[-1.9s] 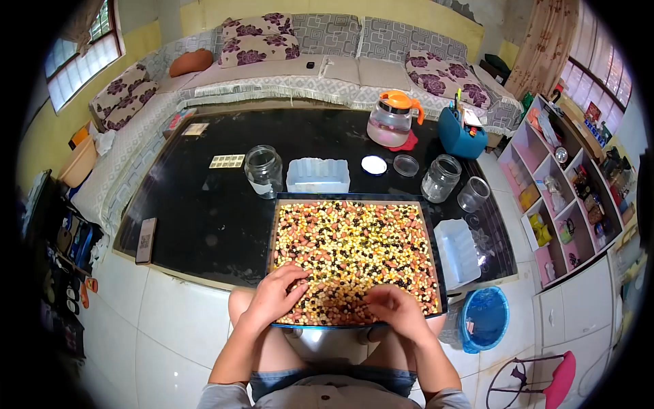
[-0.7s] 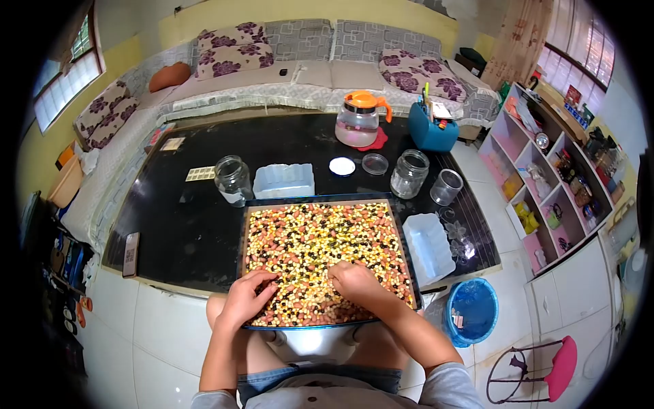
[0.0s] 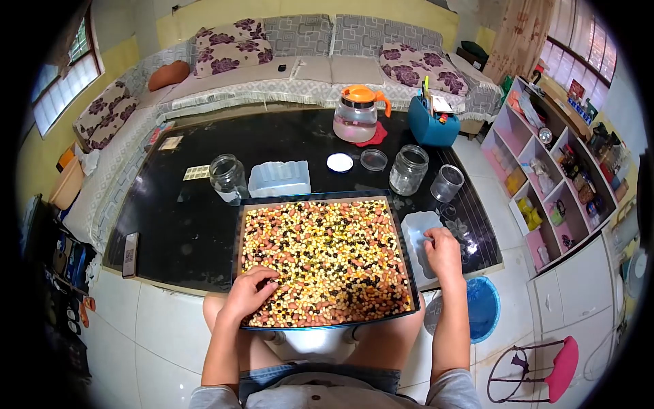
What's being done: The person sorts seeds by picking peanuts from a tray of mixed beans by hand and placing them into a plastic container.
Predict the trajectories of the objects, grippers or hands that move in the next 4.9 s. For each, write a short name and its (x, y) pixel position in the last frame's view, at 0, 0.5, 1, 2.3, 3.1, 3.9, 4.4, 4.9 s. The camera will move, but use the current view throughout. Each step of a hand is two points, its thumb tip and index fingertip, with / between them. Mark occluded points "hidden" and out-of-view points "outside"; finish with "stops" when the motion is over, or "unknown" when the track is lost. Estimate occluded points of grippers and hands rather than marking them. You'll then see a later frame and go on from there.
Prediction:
right hand: (429, 242)/(429, 234) (362, 261)/(357, 255) (360, 263)/(359, 261) (385, 254)/(379, 246) (386, 261)/(382, 257) (402, 250)/(399, 243) (379, 262)/(378, 261) (426, 240)/(422, 234)

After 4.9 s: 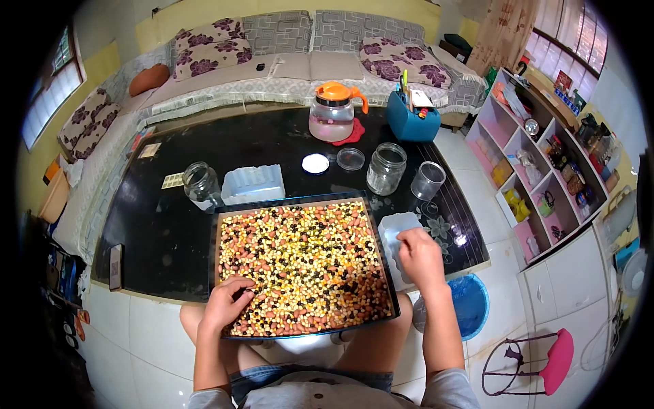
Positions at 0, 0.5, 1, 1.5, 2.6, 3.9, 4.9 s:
translucent scalloped plastic container: (400, 245) (405, 250) (411, 249) (387, 298) (295, 368) (266, 312) (263, 296)
left hand: (250, 293)/(250, 284) (251, 295)/(251, 286) (252, 296)/(251, 286) (256, 316)/(250, 285) (273, 395)/(253, 340) (248, 350)/(226, 293) (251, 332)/(220, 279)
right hand: (404, 245)/(399, 238) (422, 249)/(425, 240) (437, 251)/(439, 251) (431, 285)/(432, 280) (322, 312)/(318, 303) (291, 274)/(282, 264) (309, 239)/(305, 235)

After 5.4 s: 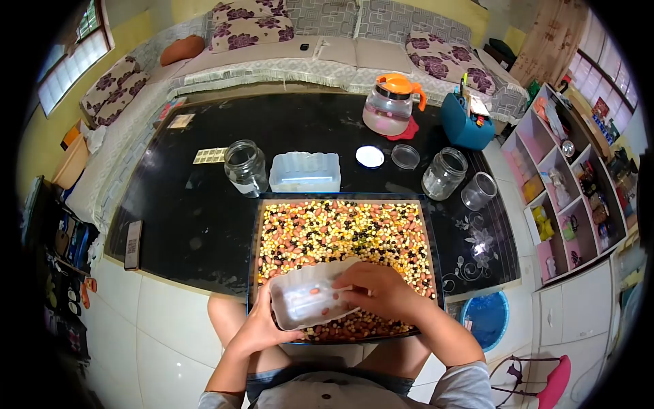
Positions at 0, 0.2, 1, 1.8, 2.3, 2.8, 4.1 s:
right hand: (348, 292)/(340, 283) (394, 258)/(391, 247) (397, 277)/(396, 271) (383, 262)/(379, 253) (387, 269)/(383, 264) (357, 260)/(352, 251) (370, 249)/(364, 241)

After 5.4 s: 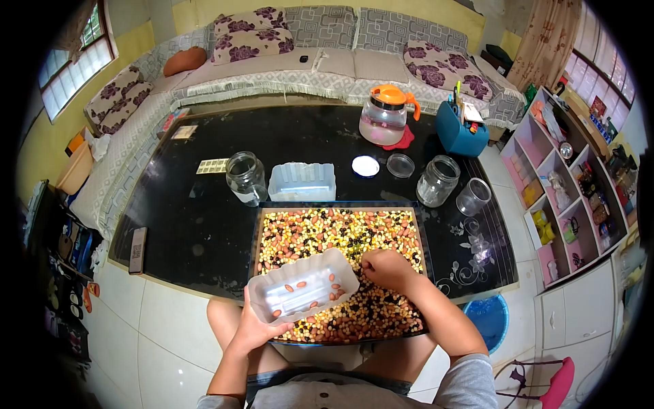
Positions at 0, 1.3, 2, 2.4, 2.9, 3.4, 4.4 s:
right hand: (370, 267)/(369, 267) (398, 284)/(397, 279) (393, 269)/(387, 266) (340, 287)/(332, 276) (350, 315)/(345, 309) (350, 323)/(346, 321) (406, 297)/(401, 292)

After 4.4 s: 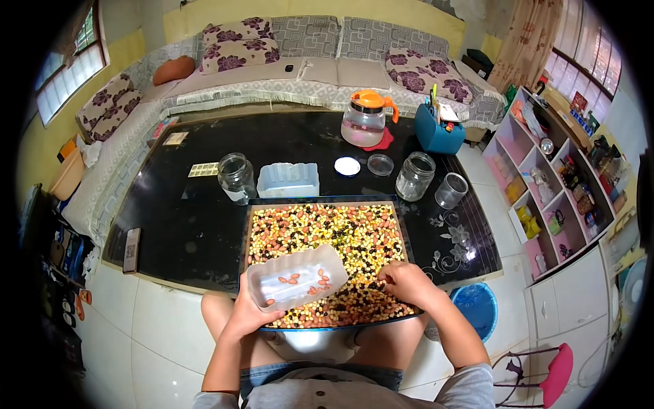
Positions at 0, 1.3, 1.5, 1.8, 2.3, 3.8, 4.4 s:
translucent scalloped plastic container: (296, 279) (291, 278) (277, 278) (262, 286) (259, 289) (241, 295) (238, 293)
left hand: (286, 314)/(259, 268) (283, 314)/(253, 269) (275, 318)/(240, 277) (269, 327)/(228, 290) (266, 328)/(224, 296) (254, 332)/(207, 301) (249, 330)/(203, 301)
right hand: (389, 281)/(384, 278) (352, 260)/(348, 254) (349, 278)/(345, 274) (325, 307)/(318, 303) (328, 274)/(324, 269) (263, 273)/(256, 262) (299, 262)/(296, 256)

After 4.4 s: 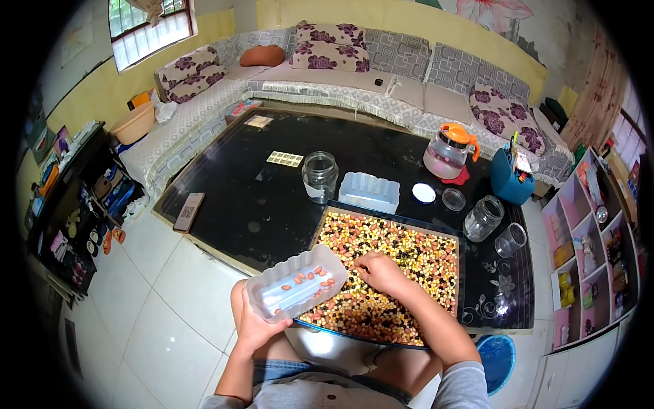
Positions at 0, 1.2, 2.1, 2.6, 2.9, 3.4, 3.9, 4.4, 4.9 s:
right hand: (360, 271)/(358, 265) (369, 249)/(364, 242) (373, 251)/(372, 251) (350, 244)/(348, 238) (353, 267)/(349, 263) (337, 242)/(336, 236) (353, 253)/(350, 249) (364, 265)/(362, 264) (322, 257)/(317, 248)

